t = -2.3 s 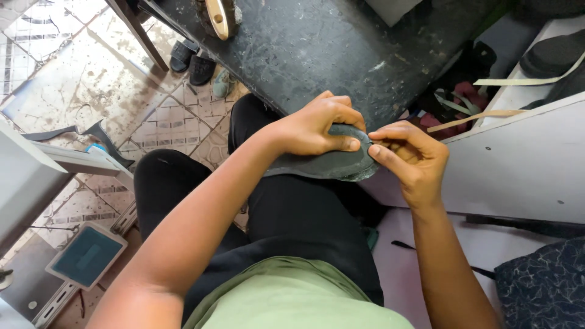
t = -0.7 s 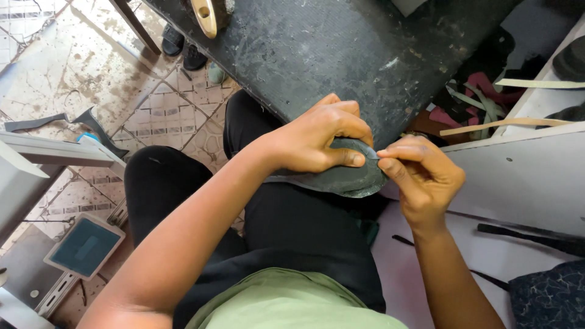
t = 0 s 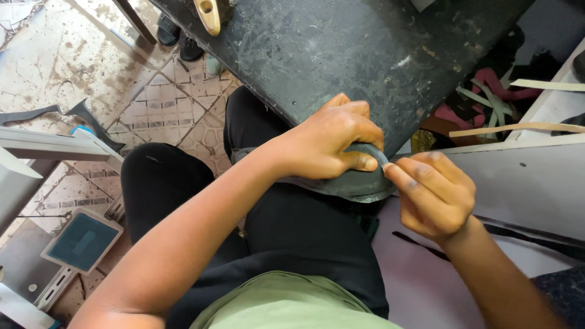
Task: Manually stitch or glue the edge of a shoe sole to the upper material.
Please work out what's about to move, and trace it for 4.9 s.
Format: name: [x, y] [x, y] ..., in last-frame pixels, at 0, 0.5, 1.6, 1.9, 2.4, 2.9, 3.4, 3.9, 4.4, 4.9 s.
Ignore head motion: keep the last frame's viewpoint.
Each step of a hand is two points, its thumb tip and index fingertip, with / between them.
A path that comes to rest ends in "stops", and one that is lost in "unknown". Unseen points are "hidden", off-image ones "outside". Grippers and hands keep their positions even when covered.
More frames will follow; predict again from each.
left hand: [372, 171]/[377, 154] [371, 163]/[378, 144] [383, 149]/[381, 144] [383, 156]/[383, 143] [379, 172]/[380, 151] [379, 177]/[379, 153] stops
right hand: [401, 169]/[395, 158] [398, 189]/[388, 164] [401, 162]/[430, 141] [396, 162]/[422, 142] [399, 163]/[400, 144] [397, 173]/[402, 157] [391, 164]/[399, 163] [391, 178]/[396, 160] [393, 170]/[401, 161] [393, 162]/[399, 161]

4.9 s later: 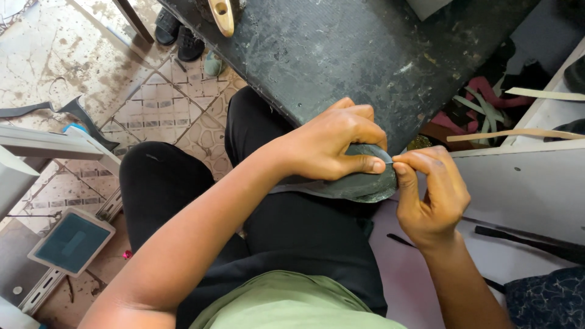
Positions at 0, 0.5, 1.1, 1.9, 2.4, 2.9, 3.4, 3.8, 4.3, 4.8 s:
left hand: [382, 174]/[381, 154] [382, 175]/[382, 156] [378, 165]/[383, 146] [384, 162]/[382, 139] [381, 171]/[382, 143] [384, 176]/[385, 151] [384, 175]/[387, 149] [383, 176]/[386, 147] [383, 179]/[386, 148] [380, 175]/[382, 152]
right hand: [395, 157]/[400, 157] [396, 154]/[403, 156] [405, 179]/[392, 159] [407, 160]/[408, 140] [412, 158]/[404, 141] [405, 158]/[408, 150] [404, 163]/[407, 152] [402, 162]/[404, 151] [397, 160]/[406, 156] [401, 176]/[394, 157]

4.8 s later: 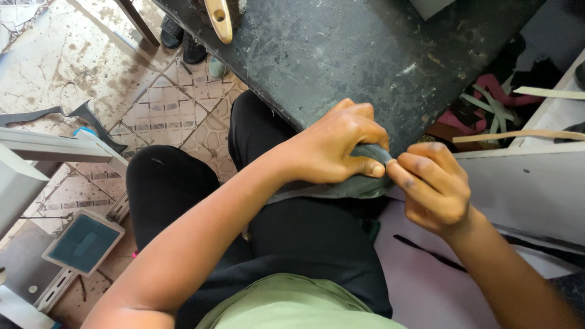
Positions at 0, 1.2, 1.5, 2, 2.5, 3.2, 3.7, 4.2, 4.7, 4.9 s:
right hand: [400, 179]/[393, 160] [407, 179]/[393, 176] [406, 168]/[409, 149] [398, 170]/[397, 155] [399, 165]/[402, 165] [394, 172]/[398, 167] [392, 167]/[402, 168] [395, 169]/[402, 167] [393, 178]/[399, 162] [389, 175]/[395, 168]

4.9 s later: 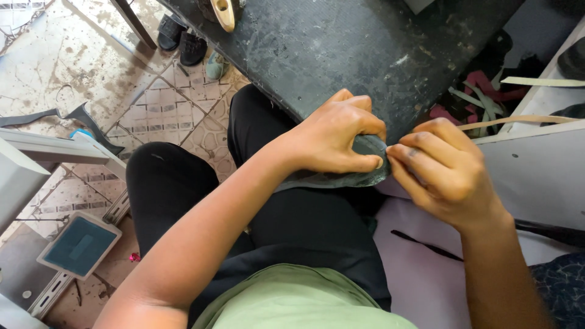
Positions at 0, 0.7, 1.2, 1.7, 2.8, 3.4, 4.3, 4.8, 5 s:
dark gray leather-covered insole: [316, 177] [317, 176] [317, 176] [317, 176] [322, 174] [320, 169] [308, 224] [308, 251] [303, 252]
left hand: [377, 163]/[379, 142] [378, 166]/[381, 142] [377, 165]/[378, 145] [379, 164]/[381, 145] [386, 163]/[385, 135] [383, 143]/[383, 133] [329, 196]/[331, 177] [310, 219]/[323, 214] [291, 213]/[317, 211]
right hand: [390, 156]/[395, 148] [415, 152]/[406, 147] [391, 158]/[395, 149] [400, 156]/[401, 149] [402, 162]/[402, 145] [385, 156]/[395, 139] [383, 204]/[368, 179] [352, 213]/[348, 195] [353, 214]/[350, 195]

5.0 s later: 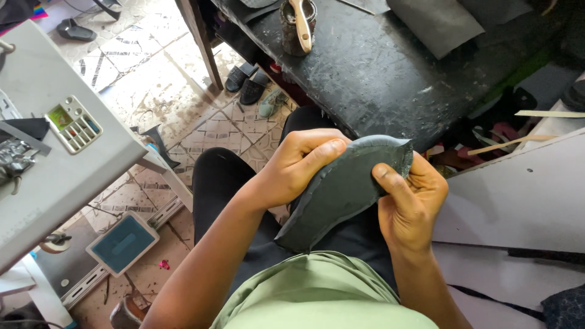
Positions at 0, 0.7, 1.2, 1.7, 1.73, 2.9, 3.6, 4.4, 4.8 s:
dark gray leather-covered insole: [340, 192] [341, 195] [342, 190] [341, 167] [341, 165] [353, 150] [325, 130] [323, 141] [300, 117]
left hand: [339, 145]/[355, 157] [350, 156]/[349, 151] [348, 168]/[361, 157] [332, 150]/[346, 125] [333, 151]/[344, 123] [337, 137]/[323, 118] [302, 119]/[305, 108] [307, 122]/[319, 112] [276, 98]/[290, 90]
right hand: [382, 167]/[380, 153] [373, 172]/[377, 155] [384, 156]/[379, 140] [370, 129]/[368, 113] [367, 129]/[368, 110] [399, 113]/[390, 110] [375, 138]/[355, 132] [346, 151]/[343, 148] [349, 155]/[340, 152]

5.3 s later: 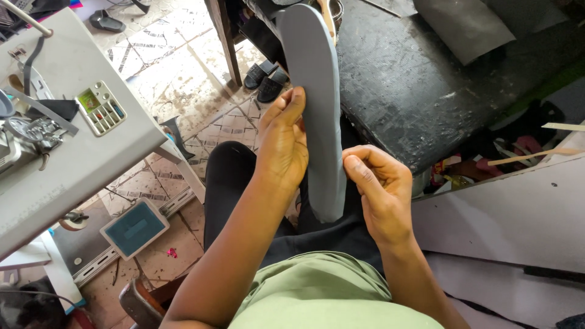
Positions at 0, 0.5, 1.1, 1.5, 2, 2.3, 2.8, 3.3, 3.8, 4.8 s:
dark gray leather-covered insole: [320, 111] [313, 95] [278, 105] [306, 102] [364, 169] [369, 165] stops
left hand: [296, 89]/[308, 88] [286, 79]/[301, 74] [289, 102]/[316, 104] [298, 109]/[339, 123] [372, 183]/[383, 198] [339, 118]/[362, 131] [354, 126]/[343, 144] [360, 144]/[369, 147] [347, 137]/[357, 145] [390, 127]/[391, 129]
right hand: [354, 160]/[340, 159] [346, 167]/[341, 158] [316, 182]/[318, 178] [334, 170]/[334, 169] [392, 148]/[412, 114] [397, 150]/[418, 118] [396, 147]/[407, 126] [399, 145]/[412, 126] [395, 147]/[407, 128] [438, 133]/[434, 118]

